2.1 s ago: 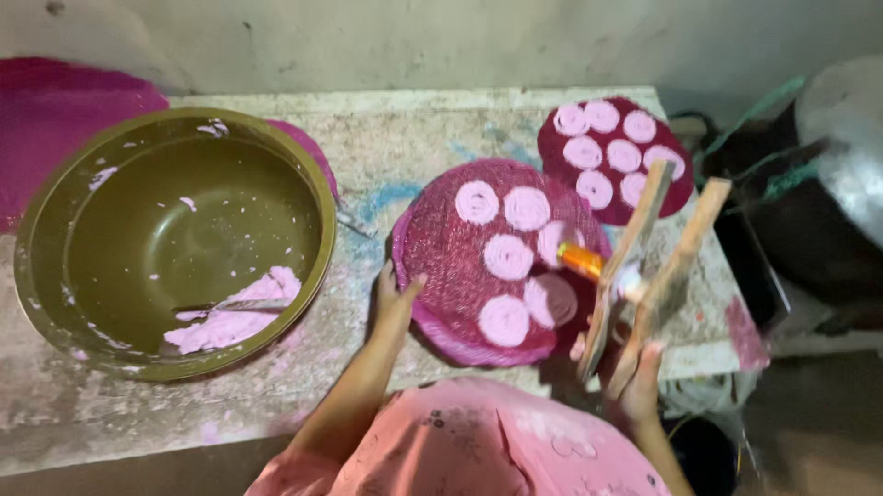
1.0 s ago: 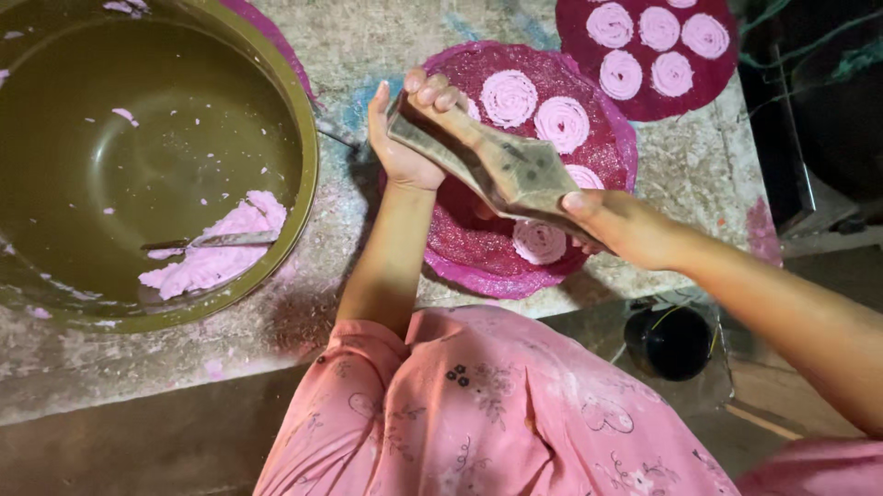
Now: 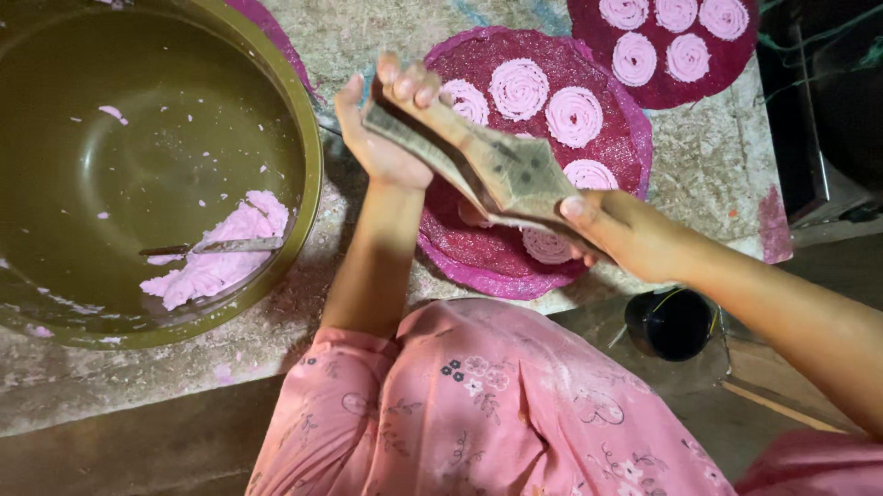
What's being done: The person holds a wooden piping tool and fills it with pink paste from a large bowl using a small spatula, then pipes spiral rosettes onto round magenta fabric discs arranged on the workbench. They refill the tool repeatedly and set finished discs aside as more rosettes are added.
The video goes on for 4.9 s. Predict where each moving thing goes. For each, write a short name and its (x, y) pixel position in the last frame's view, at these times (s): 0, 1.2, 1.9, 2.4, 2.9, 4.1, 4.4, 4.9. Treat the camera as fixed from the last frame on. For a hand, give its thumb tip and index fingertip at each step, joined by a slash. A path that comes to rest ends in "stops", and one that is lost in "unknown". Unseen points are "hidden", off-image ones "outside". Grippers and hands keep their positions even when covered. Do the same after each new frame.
wooden piping press: (505, 179) (491, 162) (569, 158) (575, 137) (648, 183) (667, 205) (645, 146) (477, 152)
dark magenta mesh disc with rosettes: (530, 160) (530, 160) (530, 160) (530, 160) (530, 160) (518, 151) (506, 154) (516, 162)
left hand: (354, 80)/(385, 86) (347, 55)/(376, 66) (454, 42)/(517, 40) (499, 170)/(507, 138) (454, 182)/(462, 178) (415, 130)/(403, 91) (382, 162)/(335, 137) (306, 91)/(357, 108)
right hand: (573, 204)/(581, 254) (550, 186)/(545, 222) (628, 193)/(624, 227) (618, 182)/(610, 205) (685, 264)/(622, 236) (702, 279)/(610, 254) (698, 203)/(614, 204) (538, 149)/(548, 180)

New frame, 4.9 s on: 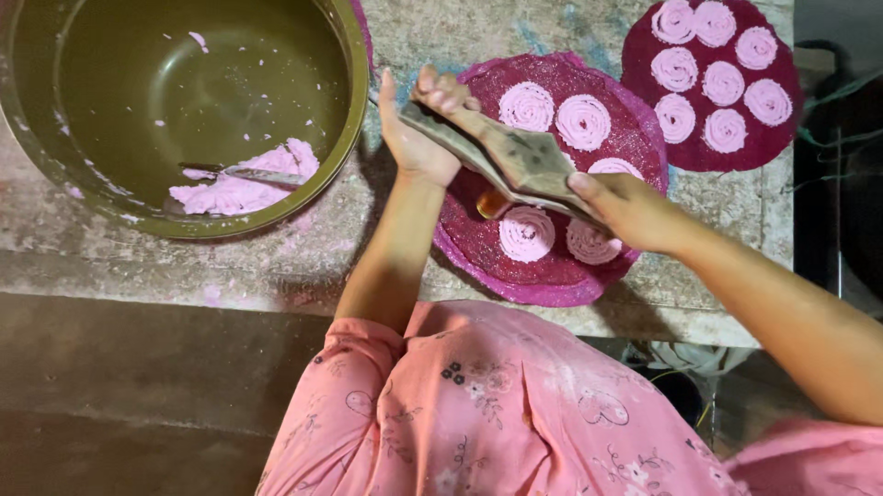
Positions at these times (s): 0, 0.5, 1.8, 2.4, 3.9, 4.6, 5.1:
wooden piping press: (519, 165) (507, 153) (513, 181) (553, 155) (131, 292) (161, 213) (159, 113)
left hand: (382, 71)/(422, 96) (364, 69)/(405, 91) (378, 79)/(414, 105) (462, 145)/(491, 170) (211, 308)/(245, 266) (124, 158)/(173, 138) (209, 189)/(218, 157)
right hand: (576, 178)/(578, 213) (565, 172)/(568, 189) (572, 197)/(587, 237) (608, 190)/(602, 220) (215, 357)/(251, 288) (282, 291)/(300, 257) (223, 154)/(128, 76)

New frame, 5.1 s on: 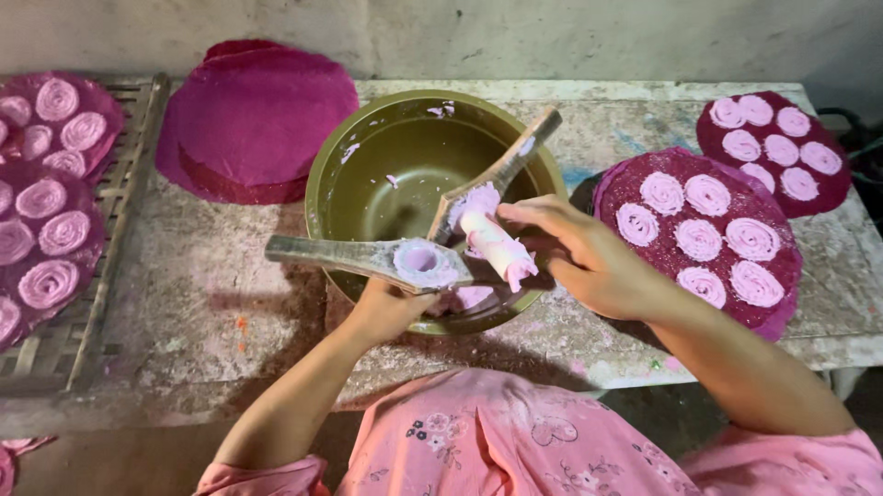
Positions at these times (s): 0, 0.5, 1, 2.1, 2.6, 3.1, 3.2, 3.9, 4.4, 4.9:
wooden piping press: (444, 241) (407, 222) (378, 234) (383, 254) (357, 233) (429, 238) (429, 233) (417, 233) (420, 228) (380, 194)
small metal spatula: (475, 279) (475, 279) (424, 288) (483, 313) (453, 273) (496, 238) (472, 243) (457, 251) (438, 246) (437, 248)
left hand: (438, 295)/(441, 269) (419, 251)/(413, 233) (398, 250)/(383, 230) (396, 258)/(371, 232) (382, 240)/(360, 218) (435, 264)/(421, 223) (457, 258)/(437, 230) (424, 248)/(431, 239) (440, 251)/(432, 203) (390, 217)/(367, 175)
right hand: (556, 259)/(505, 218) (519, 253)/(485, 217) (462, 306)/(443, 305) (540, 322)/(520, 316) (498, 303)/(507, 289) (543, 240)/(527, 231) (518, 251)/(499, 245) (514, 266)/(493, 245) (472, 253)/(451, 227) (469, 275)/(459, 247)

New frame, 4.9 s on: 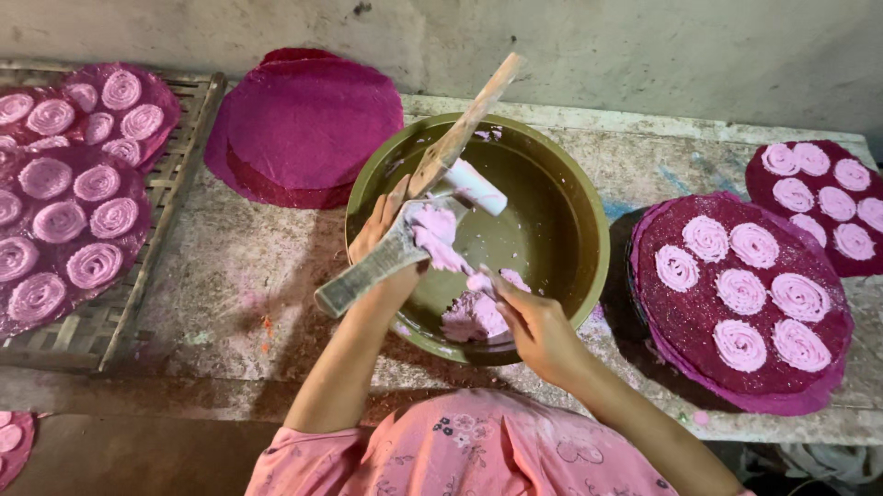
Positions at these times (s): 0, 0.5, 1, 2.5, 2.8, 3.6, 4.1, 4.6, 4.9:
wooden piping press: (421, 214) (426, 201) (527, 267) (835, 337) (779, 305) (762, 297) (753, 296) (742, 286) (781, 301)
small metal spatula: (476, 277) (480, 279) (496, 338) stops
left hand: (427, 237)/(410, 193) (431, 224)/(399, 177) (480, 317)/(505, 296) (742, 280)/(767, 244) (687, 231)/(717, 217) (650, 217)/(682, 215) (641, 214)/(673, 213) (635, 199)/(669, 203) (666, 219)/(704, 215)
right hand: (505, 307)/(497, 277) (512, 308)/(505, 287) (602, 259)/(578, 187) outside/(819, 377) (849, 322)/(794, 349) (837, 320)/(783, 360) (828, 323)/(783, 364) (803, 316)/(775, 356) (854, 324)/(817, 371)

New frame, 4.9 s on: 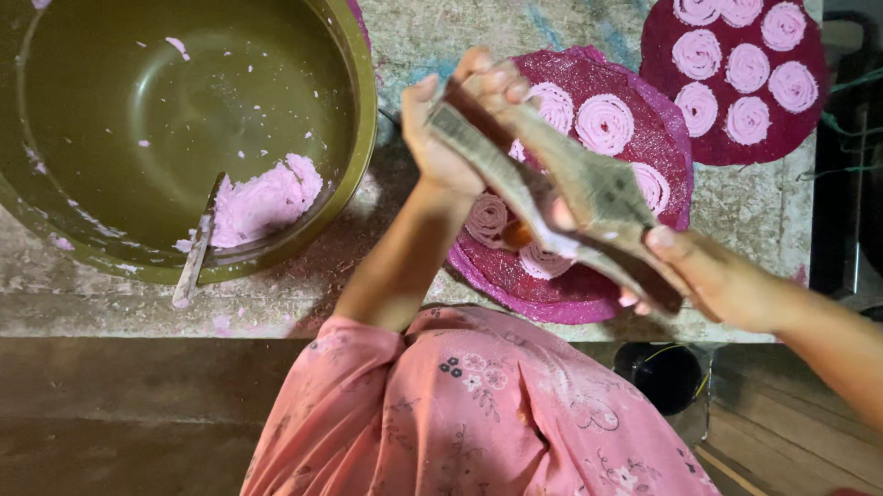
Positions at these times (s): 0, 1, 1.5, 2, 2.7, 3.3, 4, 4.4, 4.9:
wooden piping press: (573, 200) (595, 245) (626, 263) (328, 152) (288, 166) (300, 165) stops
left hand: (423, 76)/(476, 71) (450, 88)/(530, 80) (505, 236)/(522, 191) (368, 197)/(346, 161) (341, 209)/(332, 186) (347, 209)/(335, 191) stops
right hand: (658, 230)/(620, 279) (689, 282)/(613, 306) (711, 314)/(614, 317) (491, 314)/(511, 284) (488, 297)/(500, 280) (490, 289)/(495, 281) (484, 288)/(497, 275) (489, 252)/(508, 248) (504, 261)/(518, 255)

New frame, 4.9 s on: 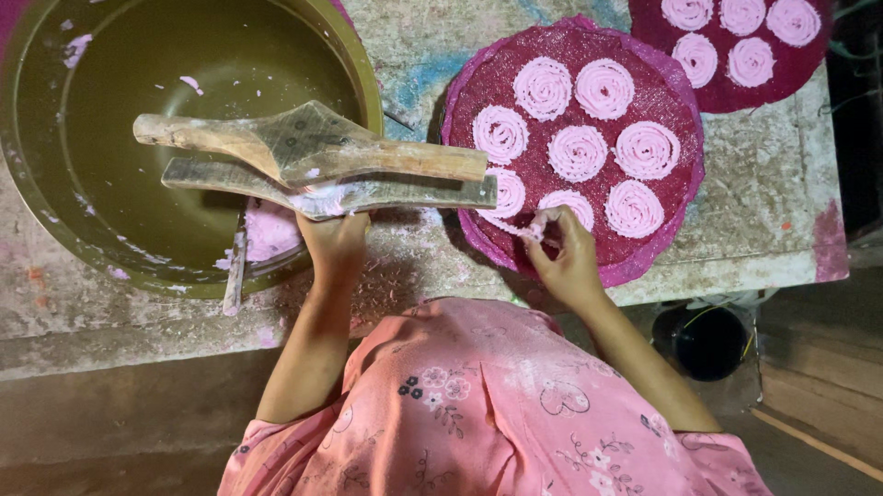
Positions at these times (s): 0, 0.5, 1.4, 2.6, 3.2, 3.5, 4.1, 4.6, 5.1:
wooden piping press: (317, 163) (321, 163) (218, 201) (56, 257) (51, 278) (34, 298) (34, 298) hidden hidden
dark magenta mesh disc with rosettes: (575, 153) (575, 153) (575, 153) (575, 153) (570, 149) (557, 146) (548, 144) (709, 115) (769, 131)
left hand: (364, 204)/(357, 192) (364, 204)/(360, 186) (292, 217)/(277, 206) (84, 245)/(81, 238) (148, 286)/(133, 276) (251, 275)/(228, 259) (456, 115)/(437, 97) (630, 39)/(616, 31) (703, 33)/(692, 6)
right hand: (525, 237)/(538, 228) (536, 212)/(539, 199) (530, 189)/(542, 170) (518, 201)/(511, 175) (697, 89)/(712, 72) (670, 85)/(687, 81) (670, 95)/(677, 90) outside outside

